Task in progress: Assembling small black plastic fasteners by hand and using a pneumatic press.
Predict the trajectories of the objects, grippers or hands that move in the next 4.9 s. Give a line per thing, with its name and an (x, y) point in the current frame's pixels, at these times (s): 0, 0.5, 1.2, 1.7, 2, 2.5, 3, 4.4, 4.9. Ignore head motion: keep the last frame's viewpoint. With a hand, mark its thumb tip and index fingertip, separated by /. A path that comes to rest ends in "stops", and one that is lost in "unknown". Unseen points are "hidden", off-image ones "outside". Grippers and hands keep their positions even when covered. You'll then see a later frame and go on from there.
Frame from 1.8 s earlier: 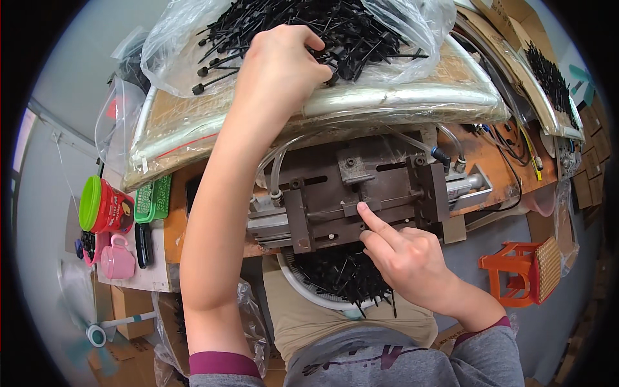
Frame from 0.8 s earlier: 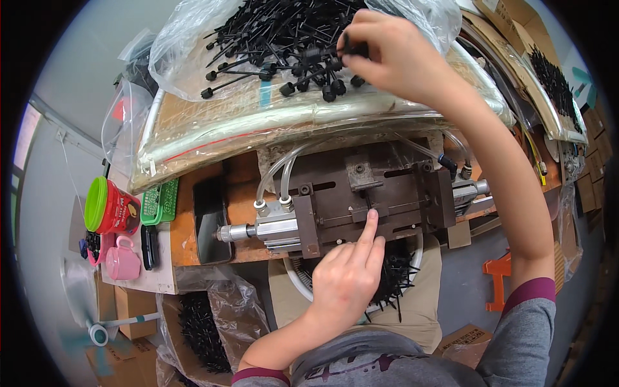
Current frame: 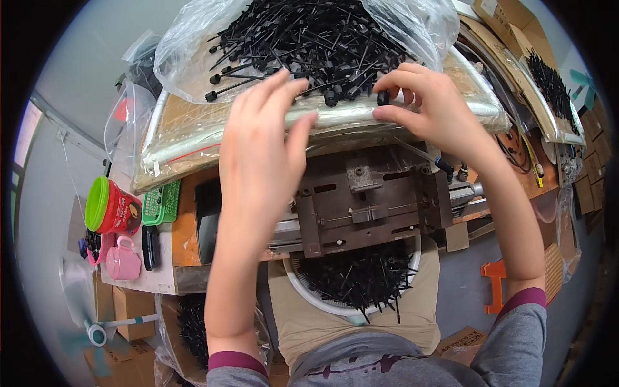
black plastic fastener: (384, 95) (370, 214) hidden hidden hidden hidden hidden hidden hidden
black plastic fastener: hidden (307, 112) (364, 211) (370, 203) hidden hidden hidden hidden hidden
black plastic fastener: hidden hidden hidden (378, 92) (390, 106) (395, 181) (368, 205) hidden hidden
black plastic fastener: hidden hidden hidden hidden hidden (345, 152) (340, 200) hidden hidden
black plastic fastener: hidden hidden hidden hidden hidden hidden hidden (362, 181) (369, 212)
black plastic fastener: hidden hidden hidden hidden hidden hidden hidden (384, 118) (441, 209)
black plastic fastener: hidden hidden hidden hidden hidden hidden hidden (390, 117) (445, 233)
left hand: (309, 117)/(304, 93) (315, 144)/(308, 121) (370, 270)/(373, 251) (376, 261)/(373, 245) (389, 162)/(391, 129) (349, 194)/(350, 168) (349, 252)/(347, 228) (371, 225)/(356, 173) (371, 263)/(374, 244)
right hand: (381, 110)/(384, 90) (382, 265)/(384, 253) (357, 91)/(370, 72) (370, 107)/(382, 93) (388, 115)/(393, 98) (401, 219)/(402, 202) (383, 257)/(382, 249) (392, 167)/(380, 147) (424, 214)/(418, 191)

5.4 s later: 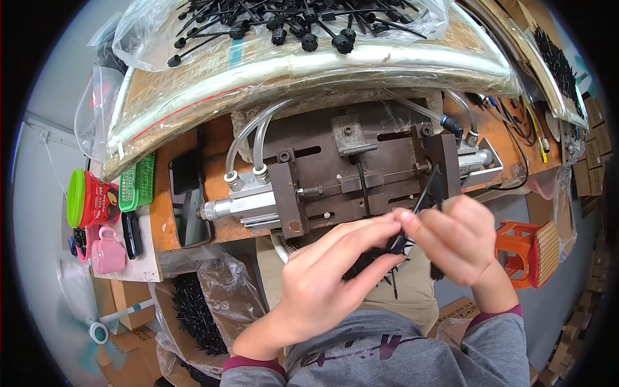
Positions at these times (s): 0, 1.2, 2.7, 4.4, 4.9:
black plastic fastener: (437, 237) (362, 175) hidden hidden hidden
small bunch of black fasteners: hidden hidden (435, 62) (456, 212) hidden
black plastic fastener: hidden (346, 34) (363, 174) hidden hidden
left hand: (389, 256)/(389, 229) (356, 35)/(335, 18) (372, 227)/(376, 191) (368, 239)/(369, 219) (343, 81)/(339, 52)
right hand: (424, 243)/(410, 211) (382, 239)/(378, 225) (429, 64)/(412, 37) (414, 239)/(449, 144) (393, 240)/(396, 222)

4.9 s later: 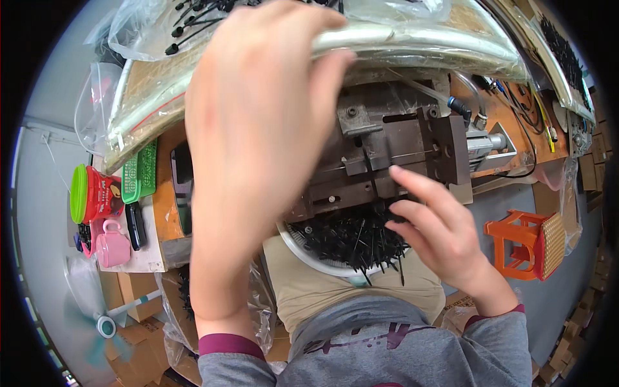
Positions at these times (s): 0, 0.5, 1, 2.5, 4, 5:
black plastic fastener: hidden (327, 65) (371, 159) hidden hidden hidden
black plastic fastener: hidden hidden (325, 9) (366, 174) hidden hidden
left hand: (344, 59)/(338, 29) (332, 113)/(325, 75) (375, 224)/(376, 205) (321, 181)/(312, 144) outside (376, 216)/(380, 198)
right hand: (400, 225)/(403, 206) (384, 219)/(382, 191) (325, 18)/(335, 12) (346, 45)/(340, 22) (383, 222)/(382, 203) outside

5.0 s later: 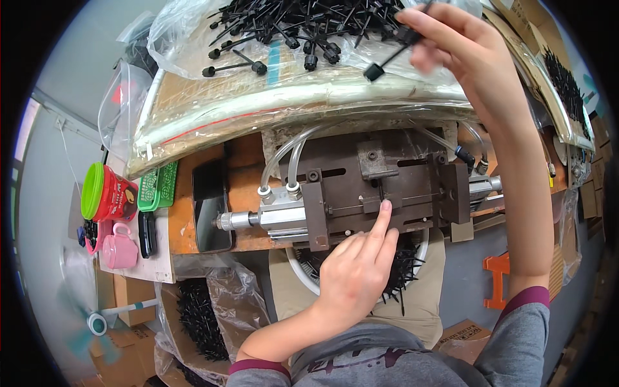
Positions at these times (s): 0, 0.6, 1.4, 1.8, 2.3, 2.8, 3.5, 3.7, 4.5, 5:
black plastic fastener: (383, 193) (384, 218) hidden hidden hidden hidden hidden hidden hidden hidden
black plastic fastener: (389, 60) (394, 249) (381, 196) hidden hidden hidden hidden hidden hidden hidden
black plastic fastener: (414, 29) (435, 159) (446, 202) (380, 197) hidden hidden hidden hidden hidden hidden
black plastic fastener: hidden hidden hidden hidden (294, 45) (290, 76) (380, 198) (381, 189) hidden hidden
small bunch of black fasteners: hidden hidden hidden hidden hidden (328, 54) (351, 38) (385, 17) (356, 7) (367, 44)
black plastic fastener: hidden hidden hidden hidden hidden hidden (326, 68) (326, 68) (366, 61) hidden
left hand: (384, 249)/(389, 233) (386, 279)/(392, 247) (387, 242)/(387, 217) (289, 45)/(291, 29) (302, 63)/(285, 53) (307, 84)/(287, 76) (386, 257)/(385, 242) (385, 249)/(384, 234) (375, 65)/(365, 42) (369, 56)/(362, 34)
right hand: (407, 20)/(399, 29) (430, 155)/(417, 158) (436, 244)/(441, 215) (396, 253)/(392, 243) (384, 237)/(390, 214) (315, 55)/(331, 35) (357, 51)/(360, 40) (368, 18)/(377, 22) outside (358, 9)/(370, 19)

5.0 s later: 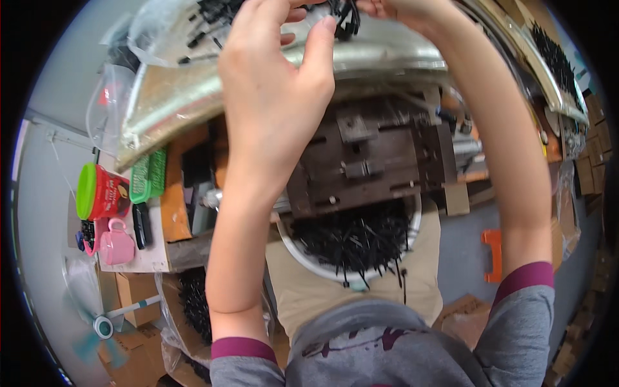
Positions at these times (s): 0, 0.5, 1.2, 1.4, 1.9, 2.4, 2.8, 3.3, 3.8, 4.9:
black plastic fastener: (403, 285) (403, 285) (404, 271) (399, 268) hidden hidden hidden hidden hidden hidden
left hand: (335, 21)/(328, 3) (357, 249)/(362, 236) (367, 279)/(370, 265) (384, 309)/(388, 290) (374, 239)/(378, 219) (357, 211)/(366, 188) (335, 246)/(346, 231) (323, 225)/(325, 212) (332, 225)/(337, 214) (338, 263)/(345, 261)
right hand: outside (383, 113)/(390, 81) (403, 276)/(405, 272) (394, 278)/(394, 277) (406, 239)/(402, 224) (399, 250)/(400, 245) (409, 227)/(408, 223) (402, 237)/(402, 231) (400, 244)/(399, 239) (371, 262)/(369, 247)

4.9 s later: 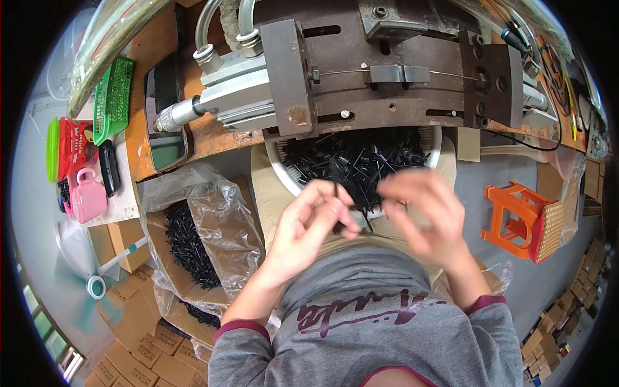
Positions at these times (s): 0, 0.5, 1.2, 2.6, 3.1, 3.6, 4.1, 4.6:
white round basket of black fasteners: (353, 163) (353, 163) (353, 163) (353, 163) (355, 167) (350, 162) (353, 158) (365, 184)
black plastic fastener: hidden (341, 152) (372, 180) (395, 67) hidden hidden hidden hidden
left hand: (340, 205)/(349, 202) (351, 150)/(342, 135) (339, 190)/(337, 173) (338, 196)/(343, 172) (280, 158)/(266, 142) (276, 157)/(260, 140) (340, 216)/(343, 201) unknown
right hand: (384, 207)/(385, 189) (406, 163)/(404, 153) (394, 184)/(399, 163) (404, 145)/(404, 122) (366, 193)/(409, 142) (350, 152)/(376, 103) (399, 195)/(415, 157) unknown

